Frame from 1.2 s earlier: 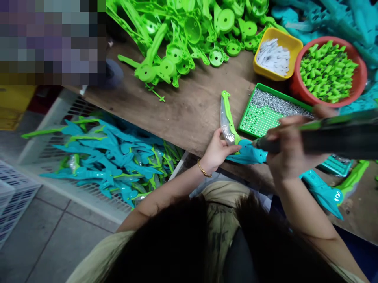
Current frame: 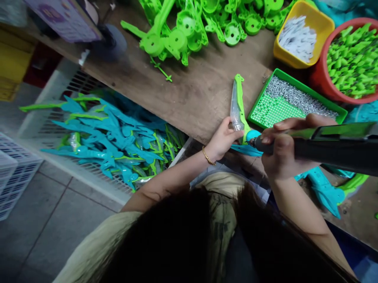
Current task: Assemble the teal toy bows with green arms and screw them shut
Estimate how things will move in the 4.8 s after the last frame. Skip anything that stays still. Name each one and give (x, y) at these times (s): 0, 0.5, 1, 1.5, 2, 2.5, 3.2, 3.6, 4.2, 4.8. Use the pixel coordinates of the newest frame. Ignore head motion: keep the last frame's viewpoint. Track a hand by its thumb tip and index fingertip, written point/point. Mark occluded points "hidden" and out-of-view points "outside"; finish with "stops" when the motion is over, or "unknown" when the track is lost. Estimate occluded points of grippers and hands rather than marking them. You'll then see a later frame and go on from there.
dark gray electric screwdriver: (328, 146) (346, 134) (366, 102) outside (331, 179) (350, 158) (373, 115) outside outside outside
teal toy bow with green arms: (292, 161) (293, 160) (298, 159) (299, 161) (294, 173) (295, 168) (295, 162) (290, 163) (287, 162) (284, 162)
left hand: (249, 131)/(239, 122) (248, 131)/(240, 122) (239, 151)/(230, 146) (240, 146)/(230, 144) (238, 144)/(225, 140) (233, 146)/(223, 141) (261, 160)/(259, 135) (258, 158)/(260, 137) (258, 154)/(256, 138) (264, 153)/(258, 143)
right hand: (274, 138)/(302, 118) (317, 110)/(339, 98) (313, 92)/(338, 80) (326, 94)/(356, 79) (265, 162)/(281, 134) (312, 132)/(352, 117) (316, 101)/(342, 94) (331, 148)/(377, 138) (345, 127)/outside (325, 110)/(353, 100)

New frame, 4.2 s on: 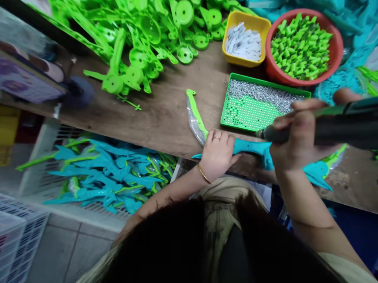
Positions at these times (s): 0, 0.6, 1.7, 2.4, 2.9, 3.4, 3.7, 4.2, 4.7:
dark gray electric screwdriver: (334, 128) (325, 104) (327, 139) (331, 111) (371, 143) (368, 131) (361, 119) (348, 123) (338, 122)
left hand: (241, 154)/(234, 140) (245, 152)/(238, 143) (243, 150)/(237, 142) (247, 152)/(245, 143) (248, 151)/(246, 141) (249, 151)/(247, 142) (267, 166)/(260, 139) (267, 171)/(265, 142) (266, 171)/(265, 143)
right hand: (284, 118)/(316, 99) (273, 103)/(293, 88) (266, 134)/(287, 116) (283, 107)/(299, 95) (313, 134)/(348, 117) (312, 121)/(344, 102) (304, 110)/(338, 98) (295, 117)/(321, 105) (291, 115)/(311, 105)

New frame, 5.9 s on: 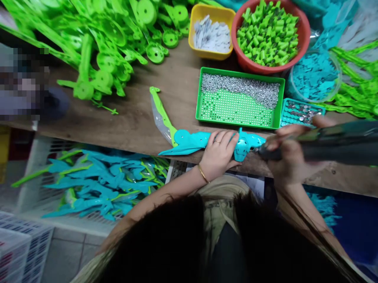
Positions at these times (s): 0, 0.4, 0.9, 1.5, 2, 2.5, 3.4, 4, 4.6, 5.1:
dark gray electric screwdriver: (331, 145) (326, 93) (340, 129) (329, 142) (344, 93) (338, 98) (364, 144) (326, 144) (342, 93) (355, 172)
teal toy bow with green arms: (241, 145) (235, 142) (232, 145) (233, 146) (229, 146) (230, 144) (228, 144) (227, 144) stops
left hand: (242, 161)/(237, 134) (249, 153)/(242, 131) (245, 152)/(242, 138) (243, 151)/(240, 138) (259, 177)/(259, 177) (261, 152)/(257, 163) (241, 152)/(236, 138) (241, 151)/(239, 135) (241, 152)/(236, 136) (246, 152)/(235, 134)
right hand: (277, 137)/(308, 115) (270, 98)/(299, 77) (308, 113)/(344, 94) (272, 142)/(301, 122) (283, 93)/(283, 90) (284, 99)/(290, 91) (295, 135)/(318, 117) (267, 142)/(291, 124) (289, 92)/(310, 77) (316, 162)/(356, 149)

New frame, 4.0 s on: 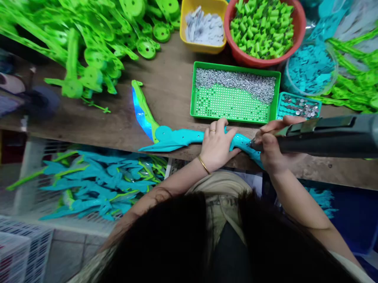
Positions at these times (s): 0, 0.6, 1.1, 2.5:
dark gray electric screwdriver: (322, 138) (339, 84) (352, 165) outside
left hand: (238, 148)/(236, 132) (238, 149)/(233, 133) (243, 149)/(232, 131) (275, 159)/(267, 170)
right hand: (262, 137)/(286, 117) (284, 85)/(306, 69) (311, 156)/(352, 142) (373, 107)/outside

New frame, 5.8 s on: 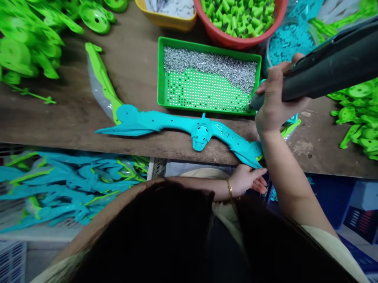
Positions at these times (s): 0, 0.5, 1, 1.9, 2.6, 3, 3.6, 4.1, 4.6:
dark gray electric screwdriver: (328, 71) (341, 150) (342, 119) (346, 53) hidden outside (376, 100) (355, 44) outside
teal toy bow with green arms: (201, 132) (198, 131) (199, 131) (197, 132) (197, 131) (198, 131) (201, 130) (185, 130) (184, 130)
left hand: (270, 167)/(265, 177) (275, 172)/(268, 180) (275, 169)/(268, 183) (246, 156)/(240, 168) (244, 152)/(237, 164) (243, 154)/(237, 165) (250, 156)/(237, 167) (231, 159)/(222, 172) (258, 170)/(258, 149)
right hand: (273, 70)/(277, 60) (369, 130)/(359, 119) unknown

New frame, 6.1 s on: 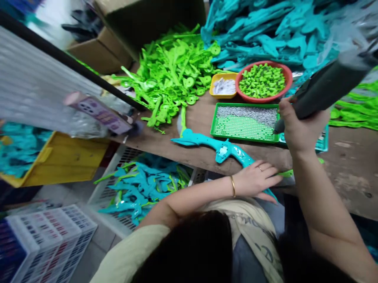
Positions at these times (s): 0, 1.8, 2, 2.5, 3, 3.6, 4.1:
teal toy bow with green arms: (224, 151) (273, 158) (292, 165) (291, 167) (213, 149) (204, 140) (199, 132)
left hand: (277, 203)/(278, 175) (194, 129)/(192, 128) (208, 148)/(204, 132) (203, 155)/(193, 151) (203, 136)/(212, 124) (263, 149)/(261, 137) (250, 159)/(256, 150)

